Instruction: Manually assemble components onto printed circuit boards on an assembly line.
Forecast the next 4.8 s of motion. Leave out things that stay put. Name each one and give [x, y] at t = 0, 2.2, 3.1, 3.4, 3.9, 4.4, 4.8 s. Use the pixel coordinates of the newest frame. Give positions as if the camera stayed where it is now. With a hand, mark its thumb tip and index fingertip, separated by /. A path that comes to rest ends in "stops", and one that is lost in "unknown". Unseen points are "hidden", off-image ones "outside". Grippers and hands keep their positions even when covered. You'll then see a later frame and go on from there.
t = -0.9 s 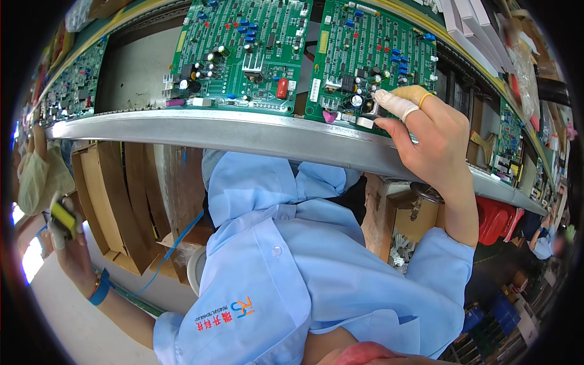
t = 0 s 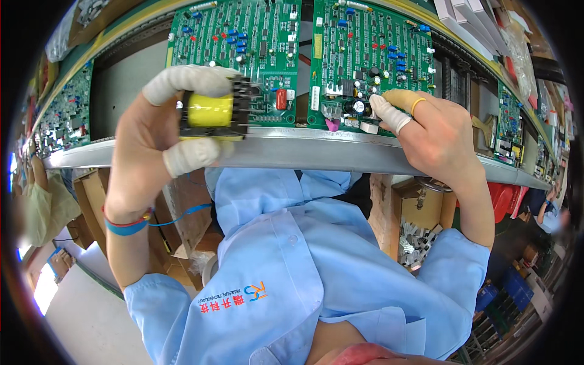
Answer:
yellow and black transformer: [213, 109] [407, 105] [411, 119] stops
shallow cardboard tray: [99, 205] hidden hidden [112, 253] [121, 276] [186, 305] [148, 280]
left hand: [214, 153]/[217, 85] [371, 107]/[419, 72] [126, 143]/[96, 101] [145, 229]/[114, 230] [131, 272]/[120, 270] [179, 286]/[176, 289] [112, 331]/[129, 327]

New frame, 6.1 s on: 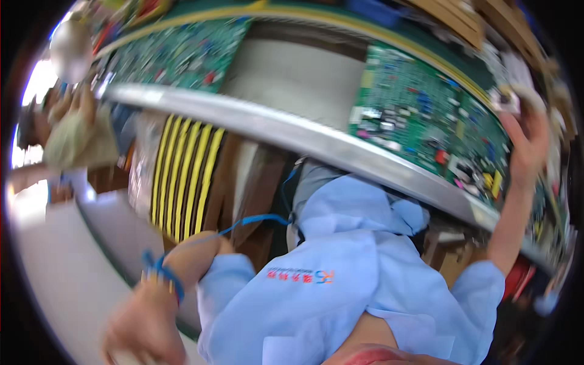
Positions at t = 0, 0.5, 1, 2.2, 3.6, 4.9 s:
yellow and black transformer: hidden [215, 137] [212, 140] [190, 143] [440, 137] hidden
finned heat sink component: [505, 100] [472, 110] [413, 125] [400, 132] hidden hidden
left hand: outside [214, 137]/[212, 133] [211, 145]/[208, 131] [183, 148]/[176, 128] [417, 147]/[479, 120] [406, 148]/[445, 115]
right hand: [507, 113]/[513, 82] [481, 121]/[482, 94] [429, 135]/[426, 107] [421, 150]/[413, 126] [501, 121]/[507, 113] [495, 113]/[494, 97]

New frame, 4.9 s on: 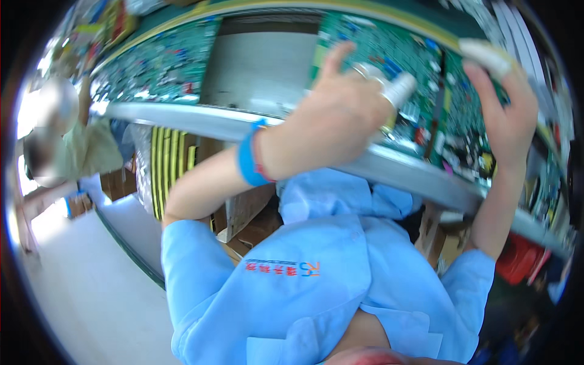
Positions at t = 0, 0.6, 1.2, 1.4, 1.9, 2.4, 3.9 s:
green circuit board: [468, 119] [468, 119] [523, 145] [528, 157] [550, 183] [556, 191] [554, 182]
green circuit board: [383, 78] [388, 72] [416, 84] [435, 93] [503, 137] [525, 158] [531, 165]
green circuit board: [178, 64] [190, 67] [178, 69] [193, 63] [315, 68] [387, 87] [393, 85]
left hand: [360, 128]/[402, 82] [144, 65]/[135, 55] [159, 62]/[150, 55] [167, 57]/[159, 48] [269, 57]/[261, 24] [360, 73]/[356, 32] outside
right hand: [473, 71]/[468, 49] [287, 108]/[311, 91] [337, 116]/[362, 110] [365, 118]/[385, 118] [450, 126]/[458, 131] [488, 140]/[493, 145] [404, 22]/[406, 23]

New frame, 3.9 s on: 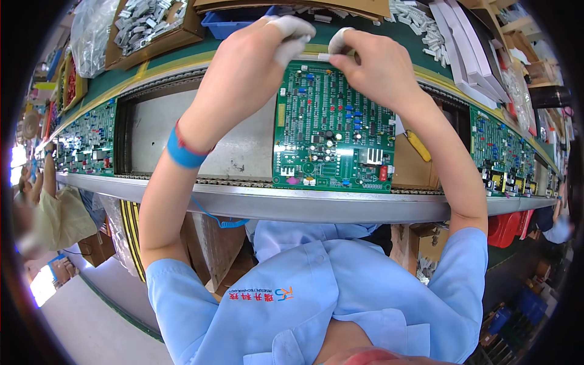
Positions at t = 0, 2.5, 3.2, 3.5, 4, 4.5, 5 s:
small white connector strip: [324, 57] [329, 71] stops
black box relay: hidden [475, 37] [313, 152] [314, 156] [319, 156] stops
small aluminium heat sink: hidden hidden hidden hidden [233, 87] [289, 137] [306, 153]
left hand: [293, 46]/[299, 35] [194, 63]/[190, 61] [176, 20]/[172, 16] [171, 18]/[164, 20] [223, 90]/[223, 66] [274, 143]/[299, 112] [287, 161]/[315, 126]
right hand: [340, 56]/[341, 56] [474, 47]/[471, 26] [327, 160]/[310, 142] [328, 164]/[313, 146] [362, 144]/[348, 110] [383, 137]/[382, 105] [389, 137]/[397, 110]

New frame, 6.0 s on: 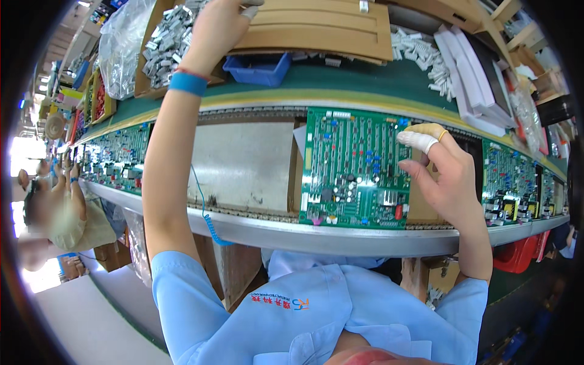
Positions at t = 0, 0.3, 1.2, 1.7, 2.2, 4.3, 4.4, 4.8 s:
white connector block: hidden hidden hidden hidden [282, 168] hidden hidden [357, 223]
left hand: [258, 8]/[259, 2] outside [303, 29]/[296, 24] [286, 136]/[287, 129] [280, 160]/[280, 151] [340, 226]/[338, 221] [294, 226]/[295, 218] [174, 232]/[172, 228]
right hand: [406, 163]/[408, 138] [436, 0]/outside unknown

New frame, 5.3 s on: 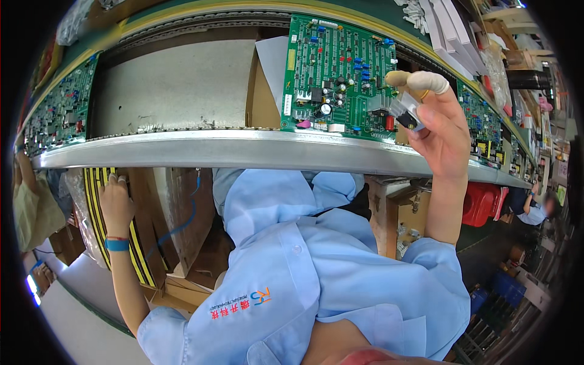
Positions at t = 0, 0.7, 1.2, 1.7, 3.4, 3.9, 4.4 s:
green circuit board: [339, 78] [339, 78] [339, 78] [339, 78] [339, 78] [339, 78] [361, 78]
green circuit board: [73, 102] [73, 102] [73, 102] [73, 102] [73, 102] [73, 102] [90, 91]
yellow and black transformer: [119, 178] [119, 187] [112, 197] [240, 138] [368, 116] [385, 113] [385, 113]
finned heat sink component: [406, 111] [352, 110] [341, 113] [349, 113] hidden hidden hidden
left hand: [122, 195]/[122, 179] [119, 201]/[117, 185] [108, 208]/[103, 178] [249, 181]/[242, 95] [361, 115]/[406, 84] [197, 33]/outside [70, 94]/[66, 88]
right hand: [427, 109]/[405, 78] [364, 122]/[363, 94] [356, 126]/[351, 103] [399, 77]/[395, 56] unknown

